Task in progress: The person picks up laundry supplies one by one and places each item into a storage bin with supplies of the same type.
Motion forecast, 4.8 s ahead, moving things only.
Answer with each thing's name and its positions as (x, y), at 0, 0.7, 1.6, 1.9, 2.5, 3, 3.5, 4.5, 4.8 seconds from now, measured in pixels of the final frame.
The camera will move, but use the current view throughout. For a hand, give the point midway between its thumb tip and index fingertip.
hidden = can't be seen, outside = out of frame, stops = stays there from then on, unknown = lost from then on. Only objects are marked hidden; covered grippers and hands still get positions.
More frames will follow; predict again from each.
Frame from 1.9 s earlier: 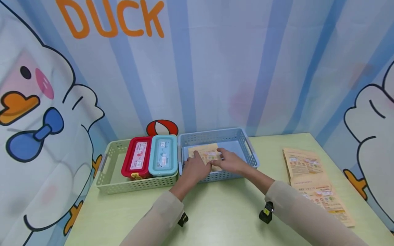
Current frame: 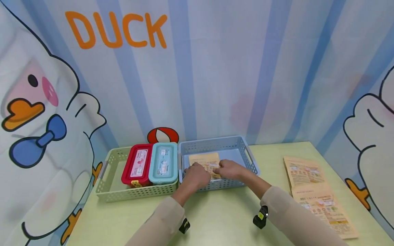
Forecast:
left hand: (202, 170) (201, 165) (201, 161) (203, 162) (213, 154) (215, 148) (218, 148) (242, 150) (251, 154)
right hand: (215, 168) (215, 166) (214, 160) (214, 159) (224, 153) (229, 150) (234, 150) (256, 147) (261, 148)

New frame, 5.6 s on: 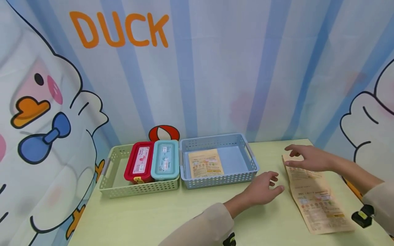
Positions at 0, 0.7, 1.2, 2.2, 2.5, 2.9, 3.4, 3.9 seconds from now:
beige printed laundry pouch: (318, 204) (318, 204) (318, 201) (313, 206) (315, 210) (312, 207) (301, 199) (294, 192)
left hand: (274, 176) (283, 180) (286, 185) (286, 190) (285, 191) (282, 187) (273, 183) (273, 184)
right hand: (277, 154) (294, 169) (298, 177) (292, 180) (296, 183) (301, 184) (293, 178) (291, 172)

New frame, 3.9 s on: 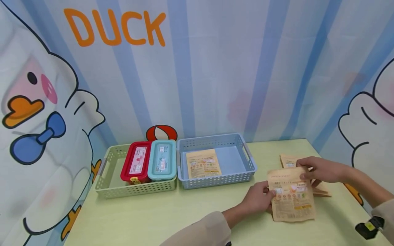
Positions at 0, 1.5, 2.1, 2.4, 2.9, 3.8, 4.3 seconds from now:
beige printed laundry pouch: (291, 195) (260, 143) (249, 136) (244, 136) (233, 132) (218, 123) (213, 123)
left hand: (270, 185) (240, 140) (231, 134) (225, 133) (213, 126) (200, 120) (197, 121)
right hand: (289, 172) (269, 136) (261, 134) (256, 135) (244, 129) (229, 122) (223, 122)

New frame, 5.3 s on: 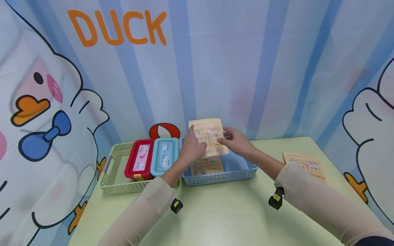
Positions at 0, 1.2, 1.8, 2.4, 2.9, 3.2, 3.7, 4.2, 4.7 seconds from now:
beige printed laundry pouch: (208, 138) (201, 156) (200, 158) (200, 158) (201, 158) (201, 158) (201, 161) stops
left hand: (198, 132) (201, 151) (202, 154) (202, 154) (202, 156) (201, 157) (201, 157) (205, 153) (207, 143)
right hand: (218, 133) (212, 151) (211, 154) (211, 155) (212, 154) (213, 151) (213, 150) (215, 143) (221, 141)

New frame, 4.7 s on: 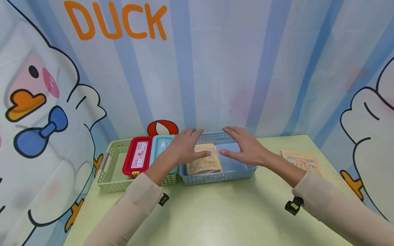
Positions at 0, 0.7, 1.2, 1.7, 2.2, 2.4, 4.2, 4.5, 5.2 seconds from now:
left hand: (206, 140) (210, 136) (215, 137) (228, 141) (239, 134) (245, 136) (276, 168) (279, 167) (279, 166)
right hand: (220, 139) (234, 136) (244, 132) (253, 131) (264, 125) (270, 123) (308, 154) (307, 157) (303, 165)

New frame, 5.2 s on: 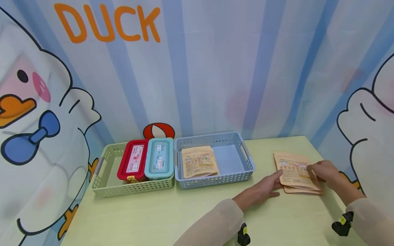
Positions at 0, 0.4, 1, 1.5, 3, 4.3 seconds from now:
beige printed laundry pouch: (296, 170) (293, 170) (290, 170) (291, 167) (277, 149) (260, 131)
left hand: (277, 169) (276, 168) (275, 164) (272, 160) (257, 151) (240, 130)
right hand: (301, 167) (298, 167) (294, 163) (297, 154) (287, 139) (274, 126)

